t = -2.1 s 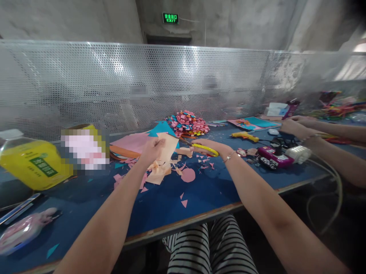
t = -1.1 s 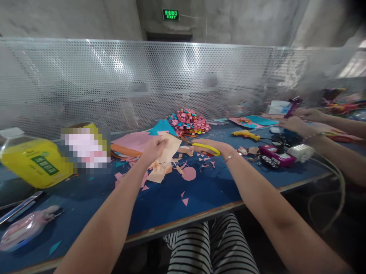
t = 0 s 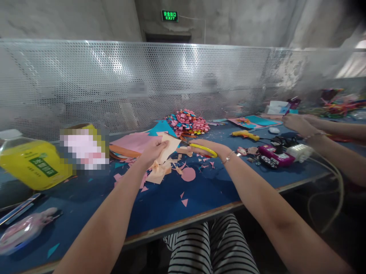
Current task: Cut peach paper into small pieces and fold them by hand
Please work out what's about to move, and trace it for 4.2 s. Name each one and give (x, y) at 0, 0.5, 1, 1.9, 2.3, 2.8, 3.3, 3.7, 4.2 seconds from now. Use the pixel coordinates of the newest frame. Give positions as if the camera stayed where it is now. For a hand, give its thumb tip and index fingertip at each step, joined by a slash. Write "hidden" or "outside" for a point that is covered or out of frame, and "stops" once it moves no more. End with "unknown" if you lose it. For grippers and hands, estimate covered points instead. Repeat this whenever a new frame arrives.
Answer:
yellow and red handled scissors: (193, 145) (192, 146) (192, 146) (194, 144) (201, 145) (213, 148) stops
right hand: (187, 148)/(193, 152) (187, 149)/(193, 152) (186, 150)/(194, 152) (187, 146)/(192, 148) (202, 145)/(205, 144) (183, 146)/(182, 147) (180, 147)/(184, 149) (179, 148)/(183, 149) (188, 139)/(186, 136)

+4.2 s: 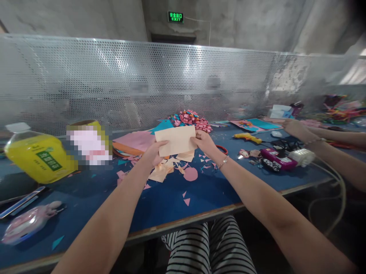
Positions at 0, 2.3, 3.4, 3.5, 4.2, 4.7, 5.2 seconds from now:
yellow and red handled scissors: (219, 148) (208, 149) (194, 148) stops
folded peach paper sheet: (176, 141) (169, 138) (150, 133) (151, 133) (160, 133) stops
left hand: (170, 142)/(172, 135) (170, 141)/(169, 141) (153, 135)/(152, 134) (154, 135)/(153, 133) (166, 136)/(163, 134) stops
right hand: (191, 139)/(189, 136) (205, 148)/(208, 151) (191, 141)/(192, 153) (191, 141)/(192, 152) (191, 140)/(191, 152) (191, 138)/(191, 152) (193, 137)/(193, 152)

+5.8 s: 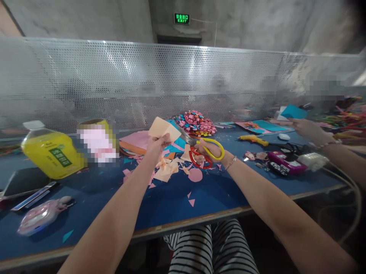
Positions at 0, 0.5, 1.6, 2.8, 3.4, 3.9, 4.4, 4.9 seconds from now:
folded peach paper sheet: (164, 130) (163, 130) (166, 131) (167, 133) stops
left hand: (170, 134)/(168, 134) (169, 134)/(167, 132) (162, 128)/(169, 130) (172, 136)/(170, 129) (172, 138)/(170, 129) stops
right hand: (197, 138)/(198, 152) (196, 137)/(196, 153) (200, 134)/(197, 154) (204, 132)/(201, 154) (207, 131)/(200, 153) (204, 131)/(202, 153) (200, 135)/(199, 152) (199, 136)/(199, 154)

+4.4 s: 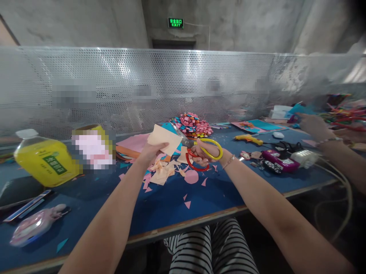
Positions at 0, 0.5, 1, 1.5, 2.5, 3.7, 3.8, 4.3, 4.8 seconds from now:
left hand: (169, 144)/(166, 134) (169, 143)/(165, 132) (170, 141)/(164, 129) (173, 142)/(170, 136) (173, 142)/(170, 135) (174, 143)/(172, 135) (175, 143)/(171, 135) (179, 146)/(176, 138) (178, 145)/(175, 138)

